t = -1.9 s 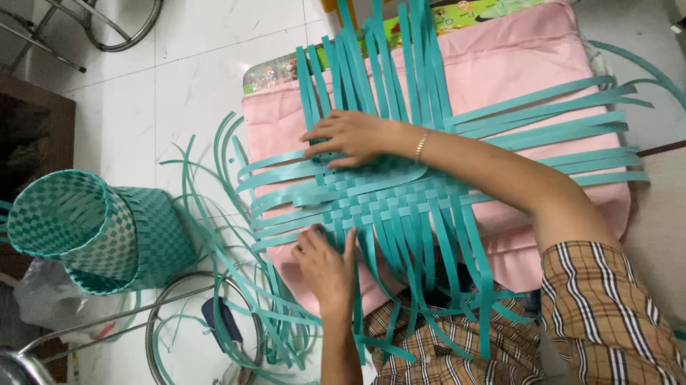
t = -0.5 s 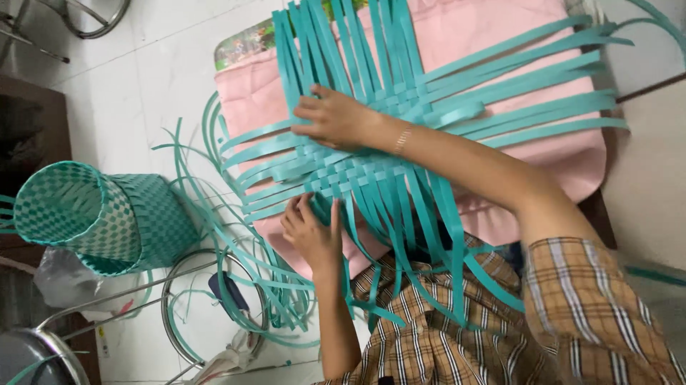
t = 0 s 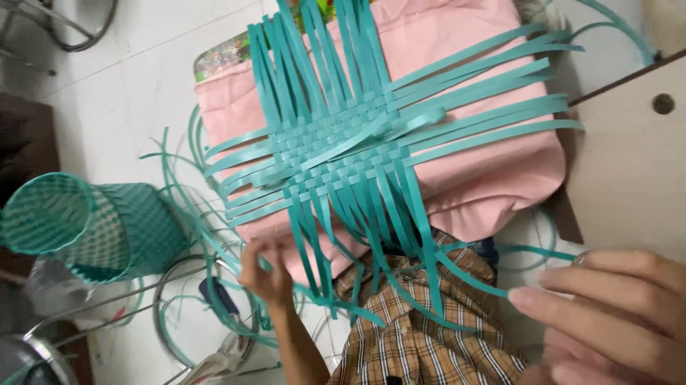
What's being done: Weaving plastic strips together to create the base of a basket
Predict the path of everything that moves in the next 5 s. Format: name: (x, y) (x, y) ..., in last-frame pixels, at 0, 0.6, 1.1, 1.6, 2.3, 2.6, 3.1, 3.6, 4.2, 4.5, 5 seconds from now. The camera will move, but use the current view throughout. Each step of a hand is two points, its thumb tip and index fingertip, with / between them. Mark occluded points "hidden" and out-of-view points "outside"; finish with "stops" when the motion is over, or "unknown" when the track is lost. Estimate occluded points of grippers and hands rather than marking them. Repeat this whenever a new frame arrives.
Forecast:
long teal plastic strip: hidden (272, 257) (172, 282) (217, 76) (356, 31) (374, 40) (355, 39) (348, 39) (369, 49) (378, 67) (377, 66)
left hand: (277, 245)/(269, 241) (290, 256)/(270, 256) (202, 291)/(199, 288) (225, 93)/(215, 63) (324, 48)/(320, 48) (368, 53)/(361, 43) (343, 46)/(337, 57) (346, 43)/(340, 67) (362, 53)/(364, 52) (361, 70)/(357, 79) (360, 67)/(353, 63)
right hand: (521, 381)/(542, 359) (456, 357)/(446, 357) (474, 347)/(460, 349) (466, 238)/(463, 222) (395, 33)/(395, 10) (399, 34)/(394, 28) (401, 48)/(419, 32) (398, 53)/(395, 27) (398, 59)/(400, 41) (405, 47)/(406, 38) (409, 50)/(412, 47)

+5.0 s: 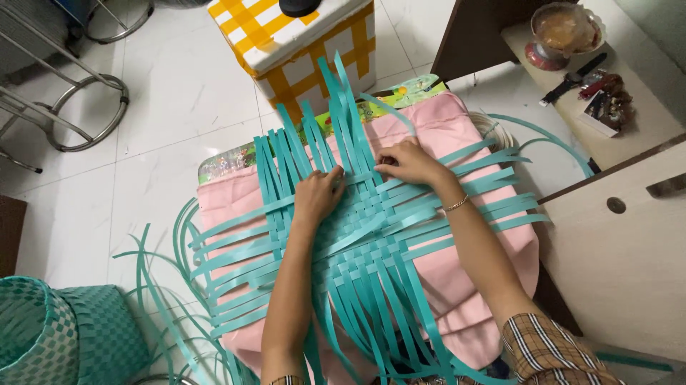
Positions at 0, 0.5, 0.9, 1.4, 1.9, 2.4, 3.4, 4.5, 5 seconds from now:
long teal plastic strip: (354, 180) (357, 181) (362, 188) (363, 191) (358, 180) (363, 166) (360, 157) (355, 169) (357, 183)
left hand: (341, 179)/(336, 177) (343, 187)/(332, 181) (353, 194)/(343, 190) (354, 192)/(349, 192) (377, 222)/(373, 218) (362, 179)/(351, 168) (362, 175)/(352, 157) (371, 205)/(384, 209) (351, 182)/(345, 179)
right hand: (378, 170)/(380, 168) (379, 164)/(388, 160) (405, 149)/(410, 146) (374, 173)/(369, 164) (365, 183)/(370, 182) (373, 173)/(369, 172) (370, 168)/(368, 165) (360, 172)/(363, 170) (367, 186)/(368, 181)

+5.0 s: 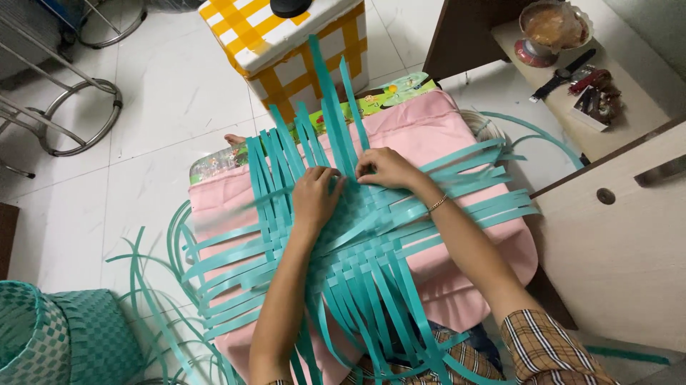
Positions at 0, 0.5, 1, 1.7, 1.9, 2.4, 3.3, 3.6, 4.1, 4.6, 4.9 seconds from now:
long teal plastic strip: (349, 181) (353, 185) (349, 186) (348, 184) (343, 164) (358, 165) (353, 165) (353, 166) (353, 165) (340, 183) (342, 183)
left hand: (343, 180)/(338, 177) (349, 193)/(341, 185) (342, 192)/(339, 189) (347, 175)/(342, 183) (355, 209)/(343, 214) (328, 176)/(323, 177) (326, 175)/(326, 183) (337, 183)/(321, 178) (340, 182)/(328, 182) (334, 200)/(336, 200) (336, 188)/(337, 185)
right hand: (360, 183)/(361, 178) (365, 181)/(360, 179) (363, 176)/(360, 175) (347, 195)/(345, 191) (347, 181)/(351, 184) (350, 174)/(351, 184) (350, 174)/(349, 182) (349, 176)/(349, 184) (348, 173)/(350, 182) (345, 186)/(346, 183) (347, 184)/(346, 183)

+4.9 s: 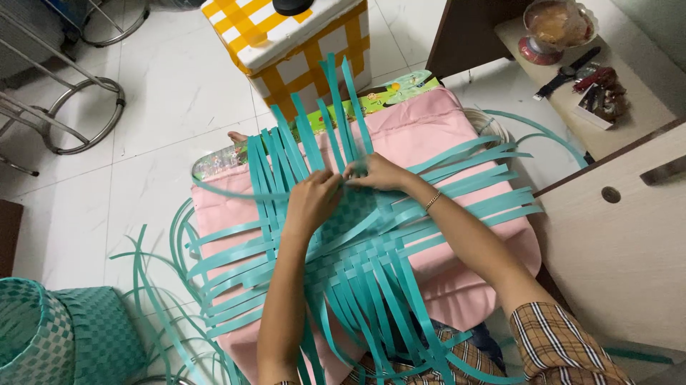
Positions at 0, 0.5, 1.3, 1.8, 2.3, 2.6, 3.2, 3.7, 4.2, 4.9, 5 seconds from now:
long teal plastic strip: (343, 182) (342, 187) (328, 197) (332, 192) (335, 179) (337, 175) (334, 192) (325, 187) (324, 190) (317, 203) (319, 201)
left hand: (337, 187)/(339, 185) (331, 187)/(335, 177) (306, 177)/(295, 174) (327, 178)/(314, 187) (324, 181)/(309, 153) (328, 174)/(304, 153) (326, 212)/(332, 210) (311, 182)/(310, 183) (311, 173)/(308, 173) (327, 241)/(337, 248) (330, 246)/(344, 239)
right hand: (349, 183)/(347, 182) (349, 188)/(350, 188) (351, 188)/(341, 183) (330, 198)/(330, 195) (328, 184)/(335, 197) (331, 179)/(335, 195) (324, 193)/(325, 188) (323, 183)/(333, 196) (329, 184)/(332, 193) (316, 210)/(311, 190) (317, 209)/(315, 194)

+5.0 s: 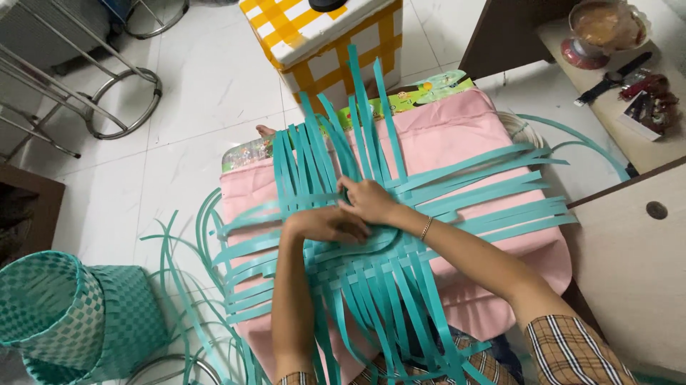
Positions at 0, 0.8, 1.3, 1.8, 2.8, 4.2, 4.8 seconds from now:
long teal plastic strip: (343, 197) (346, 181) (346, 181) (343, 187) (347, 197) (344, 201) (341, 201)
left hand: (351, 242)/(365, 236) (325, 177)/(323, 162) (323, 207)/(323, 203) (332, 218)/(336, 214) (323, 193)/(318, 182) (211, 172)/(213, 169) (306, 172)/(306, 167)
right hand: (340, 204)/(340, 190) (345, 189)/(342, 184) (344, 180)/(345, 178) (342, 193)/(338, 182) (382, 171)/(378, 171) (331, 191)/(328, 194) (327, 193)/(329, 201)

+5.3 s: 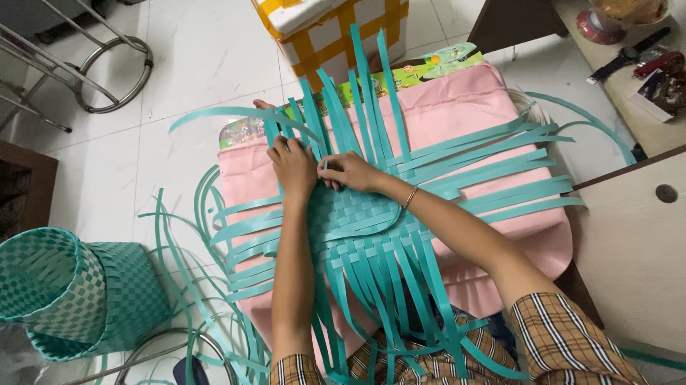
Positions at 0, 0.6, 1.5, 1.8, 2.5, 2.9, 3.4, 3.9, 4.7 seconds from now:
left hand: (310, 149)/(298, 149) (317, 207)/(320, 203) (308, 175)/(308, 170) (299, 181)/(301, 168) (307, 184)/(298, 183) (293, 188)/(295, 185) (301, 175)/(293, 173) (300, 197)/(300, 192) (290, 187)/(285, 184)
right hand: (322, 172)/(322, 182) (317, 179)/(316, 171) (322, 179)/(320, 179) (324, 172)/(321, 176) (313, 190)/(310, 179) (310, 181)/(311, 179) (312, 180)/(309, 177) (308, 174)/(308, 174) (312, 186)/(308, 182)

